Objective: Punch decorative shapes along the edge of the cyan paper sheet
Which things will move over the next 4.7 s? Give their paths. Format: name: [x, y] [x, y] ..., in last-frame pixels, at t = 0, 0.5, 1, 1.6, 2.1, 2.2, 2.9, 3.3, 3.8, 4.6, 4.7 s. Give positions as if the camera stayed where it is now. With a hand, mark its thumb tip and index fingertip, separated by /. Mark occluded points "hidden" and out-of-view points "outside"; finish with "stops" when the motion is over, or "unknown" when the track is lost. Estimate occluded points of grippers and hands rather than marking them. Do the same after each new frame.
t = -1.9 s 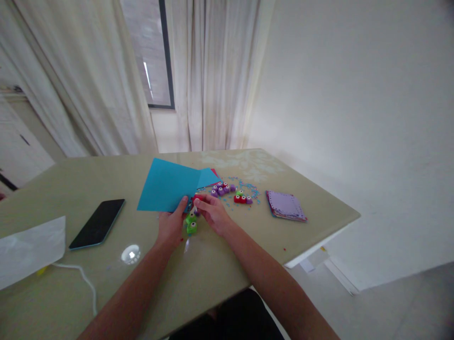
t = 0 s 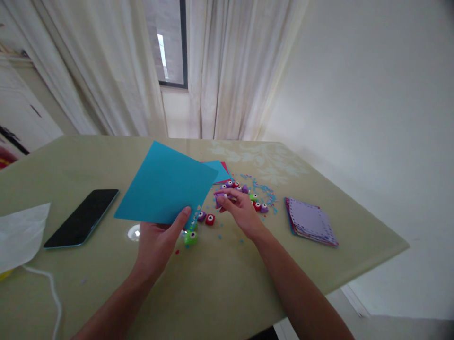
cyan paper sheet: [167, 186] [174, 189] [180, 194] [183, 195] [186, 197] [186, 197] [170, 189] [166, 188] [167, 189] [176, 191] [175, 190]
purple craft punch: [221, 199] [214, 207] [211, 207] [210, 210] [208, 211] [208, 211] [223, 208] [204, 220] stops
purple craft punch: [229, 192] [229, 192] [229, 192] [229, 192] [229, 192] [229, 192] [229, 192] [228, 196] [227, 201] [213, 204] [213, 203]
left hand: [191, 207]/[182, 204] [196, 210]/[189, 208] [200, 214]/[196, 213] [201, 213]/[197, 207] [203, 215]/[199, 208] [203, 216]/[200, 209] [191, 206]/[185, 205] [187, 204]/[181, 200] [188, 205]/[182, 201] [195, 209]/[191, 206] [194, 208]/[190, 205]
right hand: [216, 198]/[215, 194] [201, 220]/[211, 199] [206, 211]/[212, 202] [205, 209]/[210, 212] [204, 211]/[207, 214] [204, 211]/[206, 214] [220, 214]/[217, 204] [219, 207]/[216, 193] [224, 205]/[221, 196] [206, 208]/[214, 201] [207, 207]/[215, 200]

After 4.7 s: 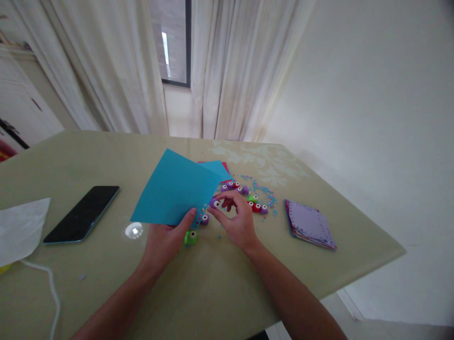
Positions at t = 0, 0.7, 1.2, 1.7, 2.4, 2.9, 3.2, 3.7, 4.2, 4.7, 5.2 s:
cyan paper sheet: [176, 189] [176, 189] [178, 190] [181, 191] [187, 192] [188, 193] [188, 193] [179, 188] [171, 187] [172, 188] [176, 189]
purple craft punch: [214, 203] [214, 203] [210, 205] [211, 206] [212, 208] [212, 209] [211, 209] [215, 205] [206, 223] stops
purple craft punch: [239, 190] [239, 190] [239, 190] [239, 190] [239, 190] [239, 190] [239, 190] [239, 190] [239, 190] [231, 203] [219, 200]
right hand: [208, 207]/[216, 200] [208, 207]/[216, 201] [206, 209]/[211, 203] [210, 207]/[217, 202] [211, 205]/[212, 209] [209, 206]/[212, 214] [209, 206]/[213, 214] [211, 206]/[211, 202] [215, 206]/[213, 197] [231, 207]/[227, 201] [217, 201]/[217, 199]

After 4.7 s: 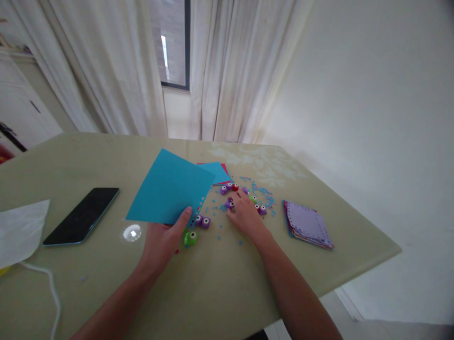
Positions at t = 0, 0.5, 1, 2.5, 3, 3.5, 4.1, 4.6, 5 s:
cyan paper sheet: [171, 189] [176, 190] [180, 192] [189, 195] [189, 195] [181, 192] [173, 190] [173, 190] [178, 192]
purple craft punch: [230, 204] [217, 200] [216, 204] [215, 205] [216, 205] [217, 202] [213, 220] stops
purple craft punch: [245, 191] [245, 191] [245, 191] [245, 191] [245, 191] [245, 191] [244, 192] [227, 197] [220, 204]
left hand: [190, 208]/[188, 211] [194, 209]/[192, 207] [197, 212]/[194, 213] [201, 215]/[199, 209] [200, 216]/[198, 208] [195, 210]/[192, 209] [192, 208]/[188, 209] [191, 209]/[188, 211] [195, 210]/[191, 207]
right hand: [230, 208]/[226, 202] [215, 202]/[215, 200] [215, 200]/[215, 201] [214, 203]/[214, 204] [213, 203]/[214, 204] [211, 205]/[214, 202] [240, 195]/[238, 186] [223, 200]/[225, 199] [222, 192]/[219, 204]

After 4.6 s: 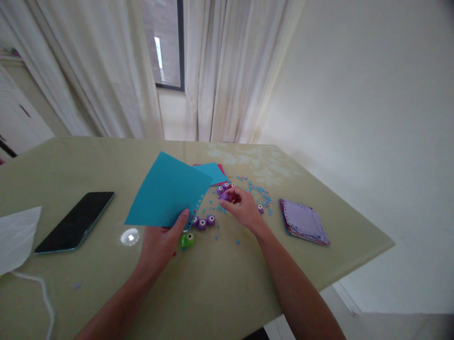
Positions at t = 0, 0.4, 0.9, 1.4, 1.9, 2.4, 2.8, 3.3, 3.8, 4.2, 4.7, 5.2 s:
cyan paper sheet: [169, 192] [174, 194] [175, 194] [181, 195] [183, 196] [185, 198] [186, 198] [184, 199] [170, 193] [170, 192] [173, 193] [177, 194]
purple craft punch: [224, 197] [216, 204] [215, 203] [214, 204] [213, 201] [210, 202] [208, 201] [207, 202] [218, 207] [210, 212] stops
left hand: [188, 210]/[185, 213] [191, 212]/[188, 208] [192, 212]/[189, 208] [194, 214]/[190, 212] [197, 215]/[194, 209] [198, 216]/[194, 208] [199, 216]/[196, 206] [198, 216]/[196, 208] [189, 211]/[187, 215] [189, 210]/[187, 213] [191, 212]/[188, 211] [193, 214]/[190, 213]
right hand: [220, 201]/[221, 199] [218, 192]/[215, 204] [219, 193]/[213, 201] [219, 193]/[218, 202] [217, 198]/[219, 201] [214, 201]/[217, 199] [213, 200]/[215, 200] [212, 202]/[213, 198] [219, 214]/[212, 201] [225, 201]/[215, 188] [216, 198]/[220, 194] [211, 201]/[218, 193]

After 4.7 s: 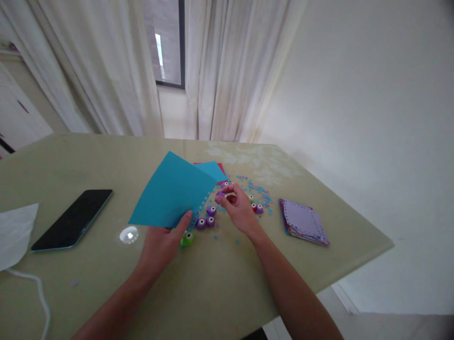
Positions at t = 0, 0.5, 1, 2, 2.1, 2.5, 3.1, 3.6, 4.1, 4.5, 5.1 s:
cyan paper sheet: [173, 192] [177, 193] [185, 196] [188, 198] [189, 199] [178, 193] [171, 190] [191, 190] [179, 187] [183, 187] [187, 189]
purple craft punch: [221, 197] [221, 197] [222, 199] [218, 199] [217, 199] [224, 194] [216, 215] stops
red craft punch: [232, 186] [232, 186] [232, 186] [232, 186] [232, 186] [232, 186] [232, 186] [234, 198] [225, 194] stops
left hand: [191, 211]/[188, 209] [193, 213]/[190, 212] [197, 216]/[192, 210] [199, 216]/[197, 208] [199, 216]/[198, 209] [194, 213]/[189, 218] [186, 209]/[184, 213] [192, 209]/[184, 212] [189, 208]/[183, 210] [191, 210]/[185, 214] [193, 212]/[185, 218]
right hand: [216, 197]/[220, 193] [212, 200]/[218, 192] [214, 201]/[221, 193] [217, 197]/[220, 200] [215, 199]/[217, 202] [220, 197]/[221, 192] [234, 195]/[227, 185] [233, 199]/[230, 197] [217, 199]/[221, 192] [213, 201]/[219, 195] [224, 192]/[223, 193]

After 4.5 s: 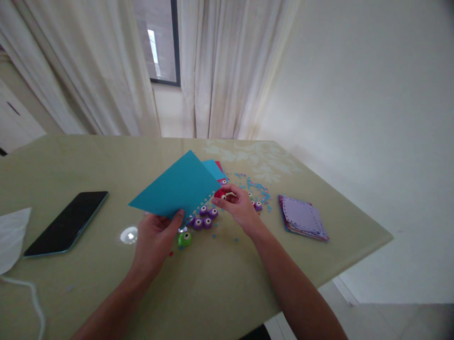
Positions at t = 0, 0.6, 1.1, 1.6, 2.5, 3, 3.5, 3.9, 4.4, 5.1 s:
red craft punch: [219, 195] [220, 194] [219, 194] [219, 195] [230, 196] [216, 208] stops
purple craft punch: [223, 182] [223, 182] [223, 182] [223, 182] [223, 182] [223, 184] [227, 195] stops
left hand: [187, 209]/[182, 214] [190, 212]/[182, 218] [189, 212]/[183, 216] [190, 212]/[182, 219] [188, 208]/[180, 210] [182, 207]/[171, 205] [185, 207]/[173, 205] [185, 208]/[174, 203] [186, 209]/[175, 201] [187, 209]/[176, 199]
right hand: [210, 200]/[216, 193] [220, 190]/[220, 192] [219, 193]/[219, 193] [218, 192]/[221, 196] [222, 199]/[224, 198] [227, 194]/[219, 182] [227, 198]/[223, 194] [220, 194]/[220, 191] [217, 195]/[221, 189] [216, 196]/[222, 189]

